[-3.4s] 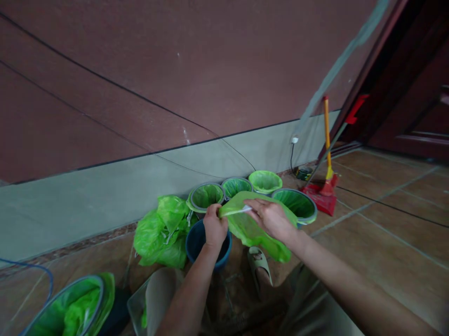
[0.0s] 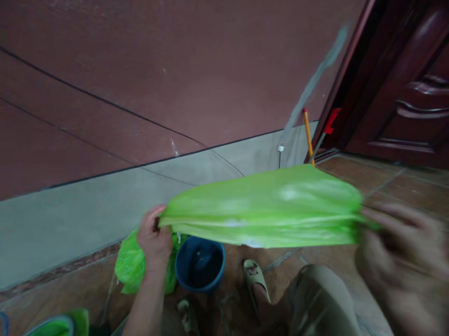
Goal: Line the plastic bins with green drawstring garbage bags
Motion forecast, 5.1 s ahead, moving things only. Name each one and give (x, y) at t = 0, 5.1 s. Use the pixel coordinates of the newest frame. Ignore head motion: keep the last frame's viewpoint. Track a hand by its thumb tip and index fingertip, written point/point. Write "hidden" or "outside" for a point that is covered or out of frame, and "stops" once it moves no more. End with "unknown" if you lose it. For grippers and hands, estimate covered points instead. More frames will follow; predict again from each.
green drawstring garbage bag: (263, 211) (205, 246)
left hand: (170, 223)/(170, 210) (132, 237)/(132, 243)

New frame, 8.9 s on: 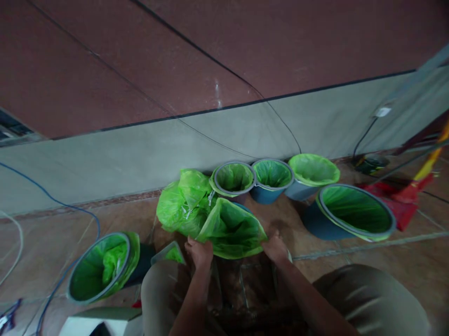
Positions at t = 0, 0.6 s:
right hand: (263, 241)/(268, 232) (243, 205)/(242, 211)

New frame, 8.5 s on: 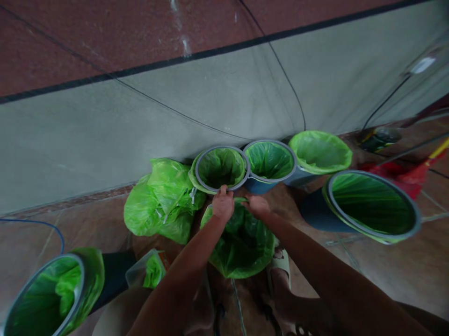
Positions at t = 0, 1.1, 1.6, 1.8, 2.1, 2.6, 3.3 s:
left hand: (234, 200)/(232, 197) (212, 211)/(213, 207) (216, 208)/(213, 200) (208, 206)/(204, 201) (211, 204)/(216, 208) (222, 216)/(220, 209) (225, 209)/(226, 207)
right hand: (243, 203)/(244, 201) (234, 223)/(230, 220) (243, 203)/(241, 201) (259, 210)/(259, 207) (245, 222)/(242, 215) unknown

